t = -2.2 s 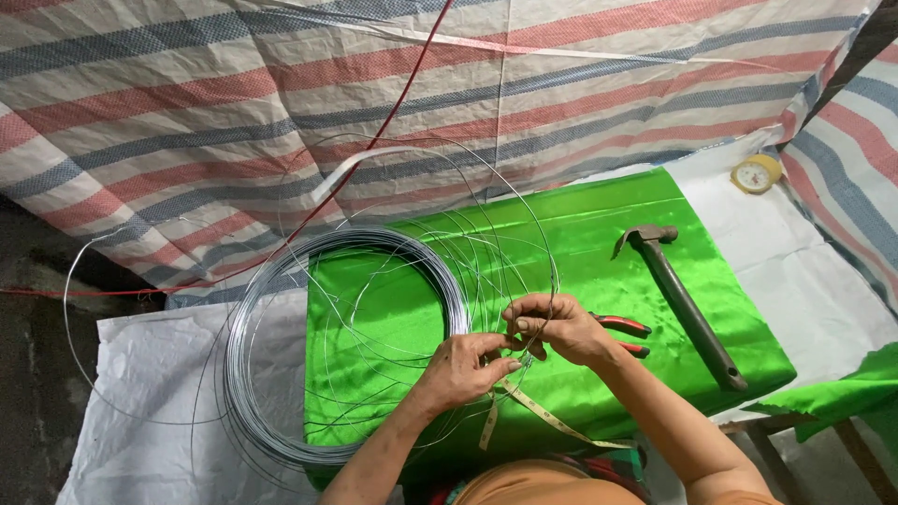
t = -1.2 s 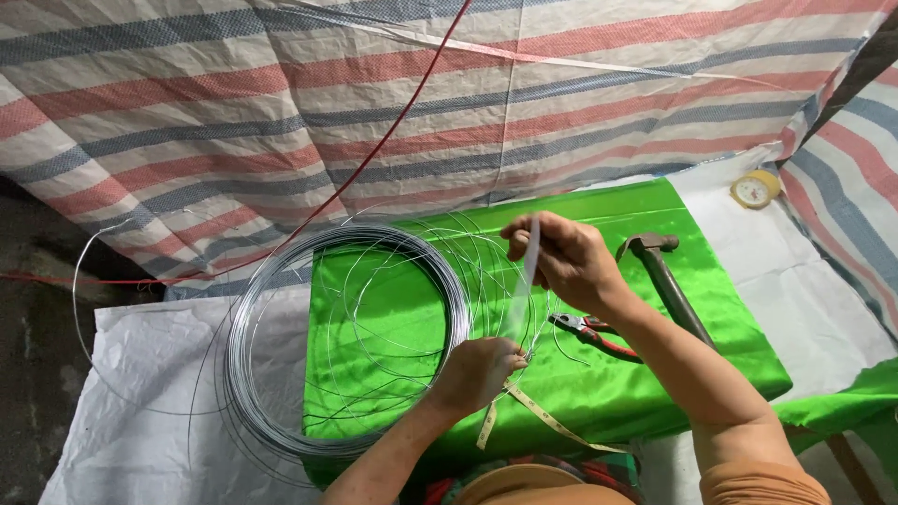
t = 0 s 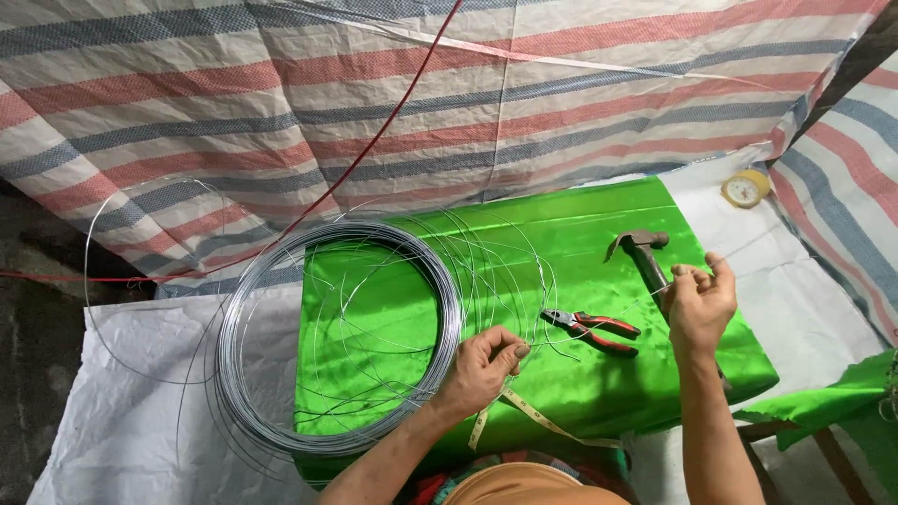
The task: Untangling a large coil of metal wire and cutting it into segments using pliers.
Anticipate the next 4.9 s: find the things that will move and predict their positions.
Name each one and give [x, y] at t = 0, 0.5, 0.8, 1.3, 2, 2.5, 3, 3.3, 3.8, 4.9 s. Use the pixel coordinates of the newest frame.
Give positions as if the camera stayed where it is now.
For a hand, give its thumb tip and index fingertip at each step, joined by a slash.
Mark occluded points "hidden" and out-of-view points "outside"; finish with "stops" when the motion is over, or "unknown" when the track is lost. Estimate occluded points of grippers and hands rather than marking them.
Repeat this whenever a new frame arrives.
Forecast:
loose looped strand of silver wire: [542, 309] [552, 313] [564, 311] [553, 308] [563, 299] [582, 288] [547, 305] [547, 290] [538, 293] [527, 305]
left hand: [523, 352]/[523, 357] [527, 361]/[527, 366] [539, 375]/[535, 382] [531, 359]/[529, 367] [537, 370]/[536, 384] [545, 342]/[543, 360] [533, 336]/[532, 351] [526, 336]/[523, 352] [515, 349]/[520, 349] [500, 353]/[500, 345]
right hand: [678, 275]/[704, 255] [573, 353]/[555, 331] [537, 300]/[531, 285] [590, 256]/[590, 236] [432, 273]/[425, 274] [390, 329]/[384, 350] [544, 260]/[550, 246] [555, 303]/[546, 292] [534, 315]/[526, 303] [516, 344]/[504, 338]

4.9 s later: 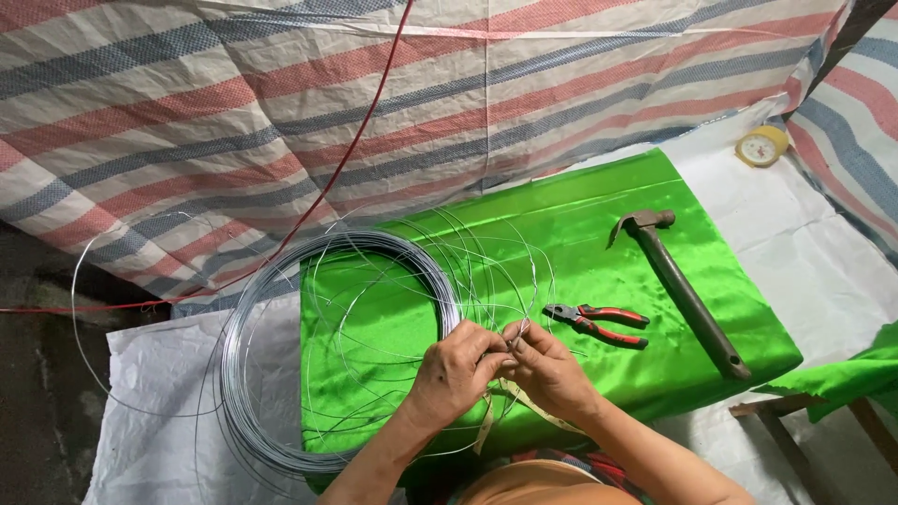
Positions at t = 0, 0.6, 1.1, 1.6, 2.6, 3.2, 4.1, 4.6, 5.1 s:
loose looped strand of silver wire: [525, 306] [497, 302] [489, 305] [476, 317] [481, 309] [487, 312] [481, 326] stops
left hand: [499, 358]/[498, 350] [476, 351]/[482, 340] [455, 323]/[472, 314] [439, 366]/[443, 367] [471, 368]/[471, 350] [478, 376]/[478, 371] [492, 384]/[493, 380] [509, 390]/[506, 395] [500, 394]/[504, 389]
right hand: [514, 347]/[502, 341] [501, 353]/[491, 348] [490, 360]/[482, 355] [477, 366]/[469, 363] [482, 362]/[481, 322] [493, 348]/[487, 347] [506, 373]/[500, 374] [512, 372]/[509, 377] [520, 379]/[499, 368]

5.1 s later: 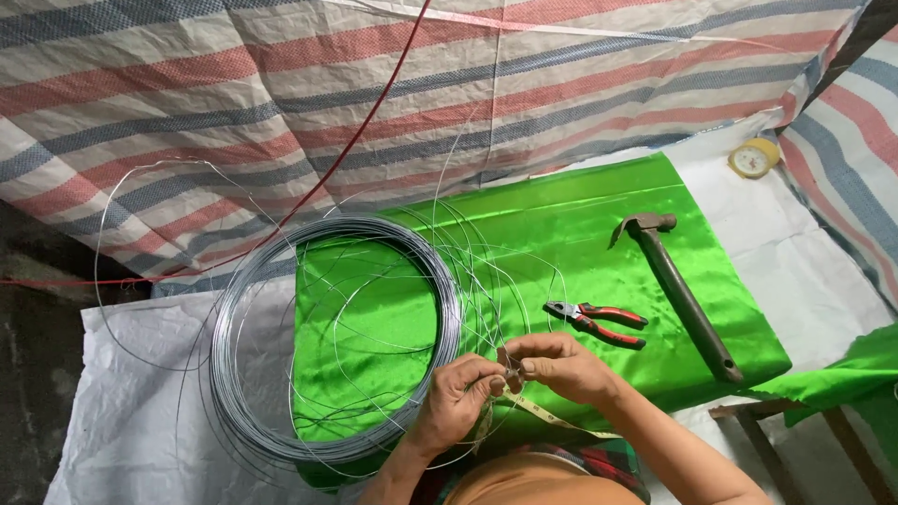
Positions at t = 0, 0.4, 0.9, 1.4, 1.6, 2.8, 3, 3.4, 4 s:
loose looped strand of silver wire: [494, 320] [498, 320] [491, 317] [493, 315] [498, 314] [492, 306] [487, 302] stops
left hand: [505, 384]/[508, 380] [496, 374]/[502, 375] [487, 373]/[493, 382] [488, 363]/[492, 372] [488, 361]/[490, 372] [478, 333]/[484, 324] [492, 327]/[501, 312] [488, 327]/[496, 320] [476, 335]/[482, 326]
right hand: [525, 370]/[503, 359] [520, 371]/[506, 355] [515, 375]/[498, 357] [512, 369]/[498, 356] [512, 369]/[496, 361] [497, 362]/[486, 353] [496, 365]/[484, 357] [495, 368]/[488, 354] [496, 362]/[495, 346]

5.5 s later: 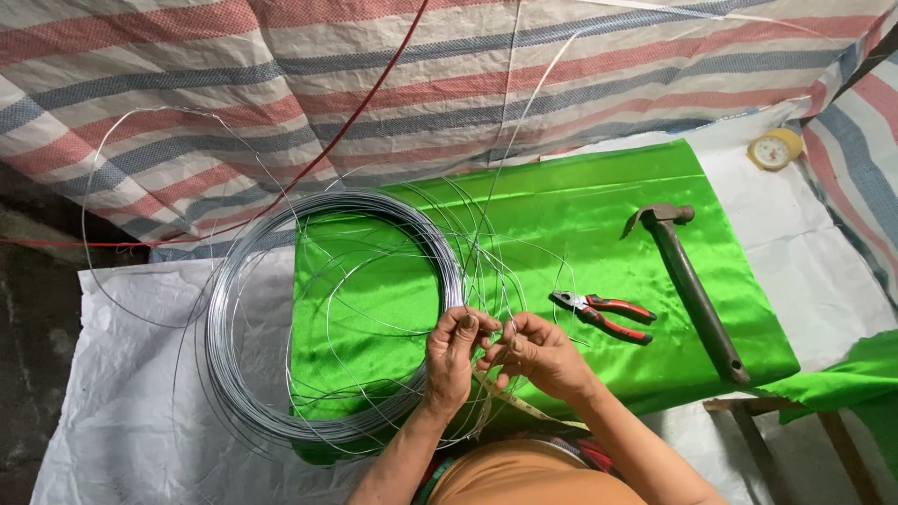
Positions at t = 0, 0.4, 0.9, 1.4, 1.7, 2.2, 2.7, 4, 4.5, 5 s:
loose looped strand of silver wire: [501, 288] [500, 288] [495, 293] [500, 294] [505, 293] [512, 294] [509, 292] [505, 289] [514, 274] [563, 256]
left hand: [468, 312]/[486, 324] [466, 313]/[482, 325] [466, 310]/[482, 320] [471, 348]/[479, 346] [487, 374]/[489, 368] [487, 372]/[480, 382] [501, 353]/[498, 340] [494, 359]/[498, 348] [448, 357]/[441, 338] [283, 331]/[266, 326]
right hand: [514, 341]/[508, 336] [517, 329]/[505, 342] [511, 348]/[494, 343] [513, 347]/[501, 343] [516, 345]/[506, 346] [519, 347]/[515, 354] [515, 338]/[505, 345] [522, 328]/[507, 318] [528, 320]/[517, 320] [567, 315]/[556, 314]

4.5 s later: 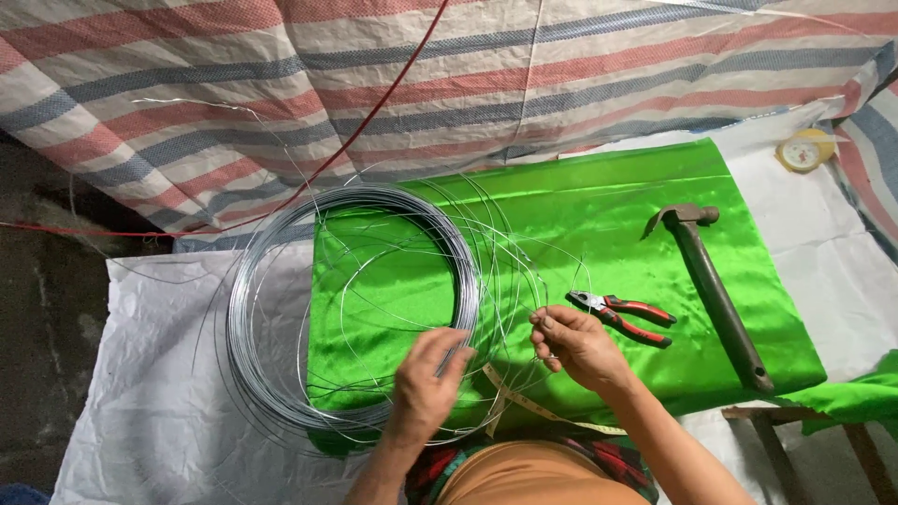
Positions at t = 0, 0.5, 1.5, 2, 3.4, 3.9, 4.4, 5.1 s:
loose looped strand of silver wire: [533, 274] [583, 257] [588, 223] [601, 222] [633, 206] [630, 206] [642, 199] [700, 205]
left hand: [464, 355]/[458, 335] [301, 323]/[284, 317] [358, 270]/[357, 268] [344, 277]/[343, 269] [363, 263]/[364, 269] [368, 262]/[368, 262] [357, 249]/[358, 241] [385, 220]/[385, 206]
right hand: [546, 320]/[534, 320] [586, 316]/[575, 315] [606, 336]/[594, 334] [584, 330]/[572, 330] [590, 320]/[580, 319] [584, 318]/[575, 316] [597, 326]/[586, 321] [606, 330]/[595, 327]

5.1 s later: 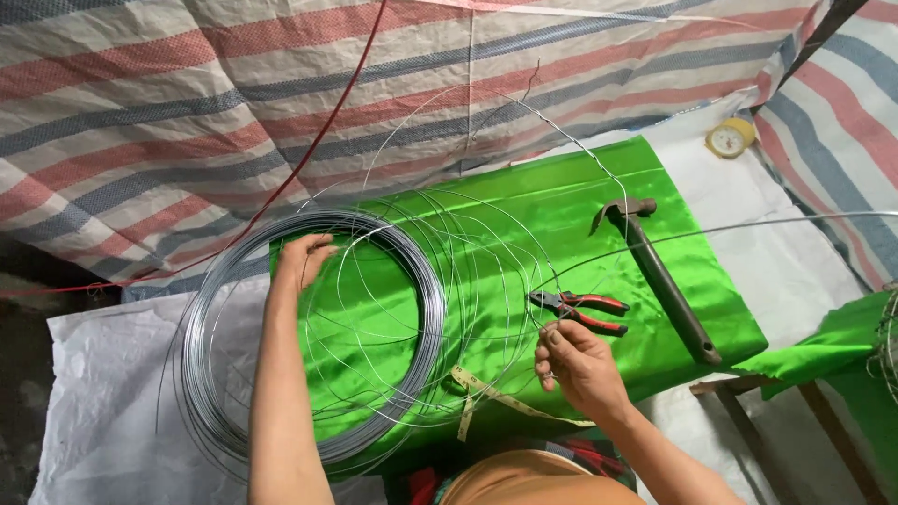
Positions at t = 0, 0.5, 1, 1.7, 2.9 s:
loose looped strand of silver wire: [623, 203] [590, 205] [590, 211] [583, 226] [568, 235]
left hand: [331, 254]/[329, 239] [439, 370]/[435, 364] [494, 383]/[491, 377] [488, 387]/[493, 380] [484, 382]/[484, 373]
right hand: [554, 335]/[543, 333] [514, 340]/[505, 341] [508, 344]/[499, 344] [513, 353]/[503, 345] [520, 358]/[513, 343]

